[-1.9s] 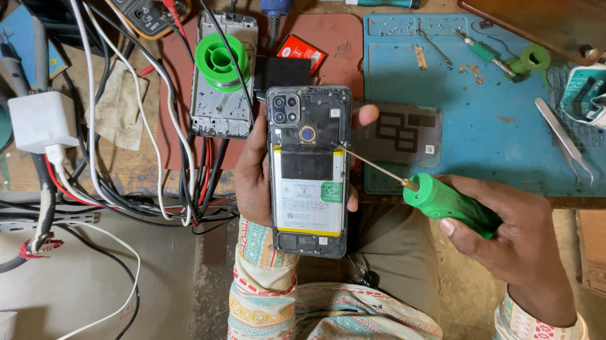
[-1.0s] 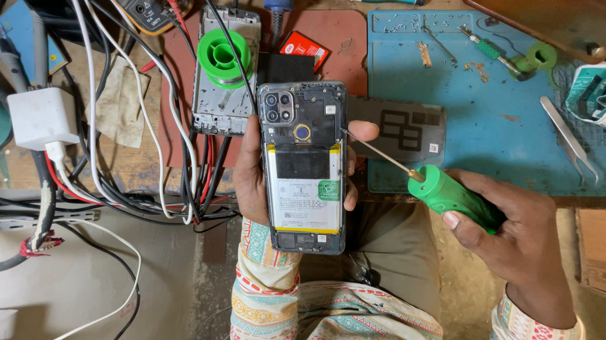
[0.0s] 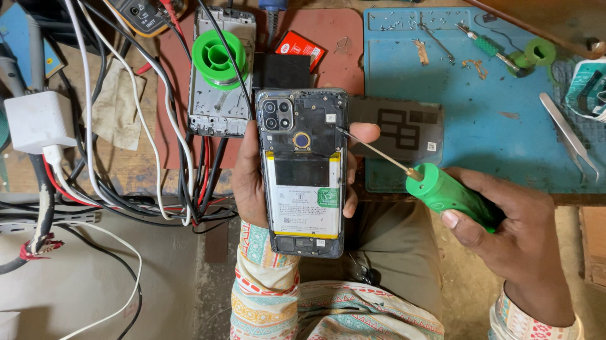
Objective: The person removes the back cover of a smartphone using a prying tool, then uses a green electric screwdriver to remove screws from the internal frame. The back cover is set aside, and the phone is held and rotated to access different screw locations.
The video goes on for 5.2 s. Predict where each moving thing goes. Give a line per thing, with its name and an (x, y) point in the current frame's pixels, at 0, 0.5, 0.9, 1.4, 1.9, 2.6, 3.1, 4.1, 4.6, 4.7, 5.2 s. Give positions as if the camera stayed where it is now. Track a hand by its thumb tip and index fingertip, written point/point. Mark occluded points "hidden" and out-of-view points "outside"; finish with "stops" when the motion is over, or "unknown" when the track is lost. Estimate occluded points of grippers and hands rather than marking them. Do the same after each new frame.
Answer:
smartphone with exposed battery: (303, 173) (306, 175) (307, 177) (305, 169) (293, 185) (302, 191) stops
left hand: (242, 125)/(336, 111) (249, 121)/(340, 113) (251, 123)/(340, 107) (259, 127)/(324, 100) (262, 160)/(330, 112) (272, 176)/(343, 127) (273, 176)/(343, 128) (274, 185)/(343, 129) stops

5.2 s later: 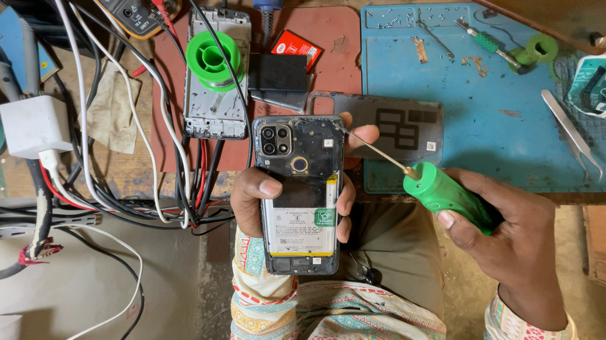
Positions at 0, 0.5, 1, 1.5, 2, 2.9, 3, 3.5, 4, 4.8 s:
smartphone with exposed battery: (299, 195) (300, 196) (292, 202) (288, 204) (294, 194) (310, 181) (312, 182) (308, 183) (310, 187) (307, 191)
green electric screwdriver: (443, 194) (442, 194) (442, 206) (441, 201) (440, 204) (405, 219) (403, 217) (402, 217) (397, 219) (398, 220)
left hand: (270, 187)/(343, 130) (270, 187)/(345, 130) (259, 181)/(346, 134) (253, 181)/(343, 130) (265, 198)/(323, 116) (305, 208)/(309, 105) (304, 209)/(312, 107) (299, 210)/(306, 104) (307, 211)/(324, 119) (297, 212)/(313, 120)
right hand: (443, 211)/(447, 177) (441, 212)/(446, 180) (444, 226)/(440, 186) (442, 220)/(441, 181) (441, 224)/(438, 184) (403, 235)/(406, 206) (403, 234)/(405, 205) (403, 234)/(402, 206) (397, 235)/(400, 209) (403, 237)/(399, 208)

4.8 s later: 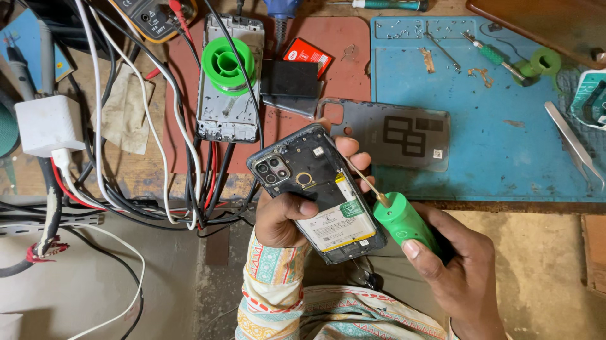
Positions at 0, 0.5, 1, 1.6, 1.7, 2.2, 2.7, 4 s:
smartphone with exposed battery: (318, 194) (320, 191) (315, 187) (317, 187) (318, 187) (315, 200) (294, 214) (303, 214)
green electric screwdriver: (404, 225) (405, 223) (411, 237) (409, 240) (409, 240) (432, 224) (457, 209) (445, 205)
left hand: (308, 214)/(325, 124) (314, 214)/(330, 124) (306, 208)/(321, 120) (309, 211)/(324, 120) (311, 213)/(324, 119) (296, 213)/(353, 134) (265, 185)/(362, 137) (277, 186)/(371, 142)
right hand: (410, 242)/(405, 213) (410, 241)/(404, 212) (417, 257)/(417, 239) (417, 261)/(414, 240) (416, 261)/(411, 237) (430, 243)/(434, 209) (449, 227)/(464, 184) (434, 220)/(450, 180)

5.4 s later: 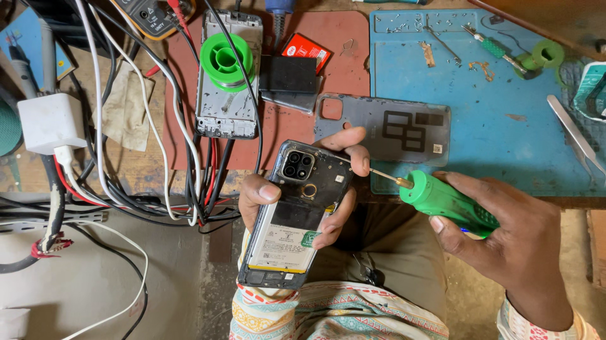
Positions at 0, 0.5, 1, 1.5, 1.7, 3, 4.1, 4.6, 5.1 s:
left hand: (265, 193)/(355, 137) (278, 194)/(369, 145) (277, 192)/(369, 142) (284, 193)/(377, 147) (284, 194)/(377, 148) (290, 192)/(382, 150) (273, 194)/(364, 141) (260, 196)/(355, 137) (252, 200)/(341, 132)

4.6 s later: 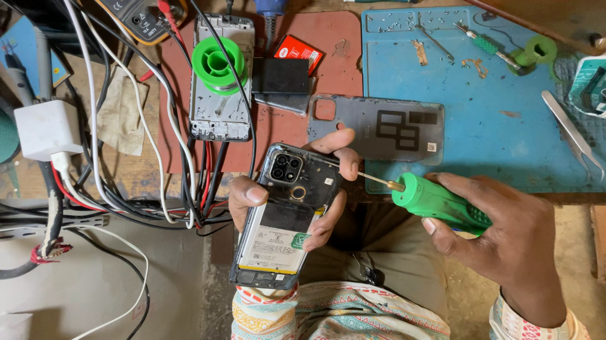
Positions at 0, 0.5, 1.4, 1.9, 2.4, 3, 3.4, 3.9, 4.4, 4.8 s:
smartphone with exposed battery: (287, 217) (285, 216) (279, 214) (283, 214) (287, 215) (294, 218) (288, 216) (273, 215) (289, 220) (296, 219)
left hand: (253, 196)/(346, 136) (244, 200)/(331, 131) (236, 199)/(322, 128) (241, 199)/(327, 129) (245, 199)/(332, 131) (270, 198)/(363, 139) (252, 199)/(338, 126) (233, 192)/(312, 122) (265, 197)/(361, 141) (279, 199)/(373, 151)

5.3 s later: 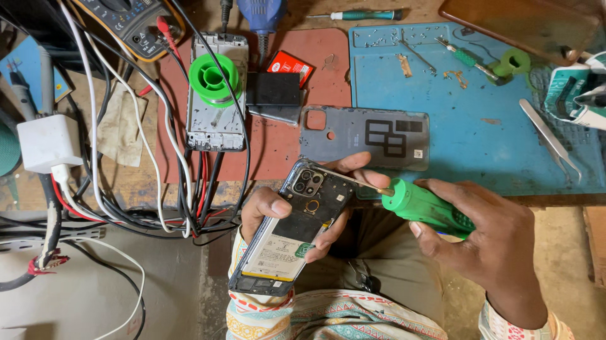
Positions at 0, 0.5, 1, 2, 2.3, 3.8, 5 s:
smartphone with exposed battery: (293, 227) (295, 228) (292, 229) (264, 144) (253, 145) (249, 149) (267, 140)
green electric screwdriver: (422, 206) (424, 205) (467, 201) (422, 183) (420, 212) (420, 229) (451, 227)
left hand: (278, 204)/(365, 155) (280, 204)/(367, 155) (283, 201)/(360, 142) (236, 159)/(269, 91) (184, 171)/(243, 100) (181, 181)/(239, 105) (198, 157)/(278, 101)
right hand: (414, 221)/(430, 182) (416, 221)/(434, 183) (453, 225)/(448, 181) (399, 201)/(405, 169) (421, 232)/(422, 188) (414, 246)/(424, 211) (443, 245)/(454, 204)

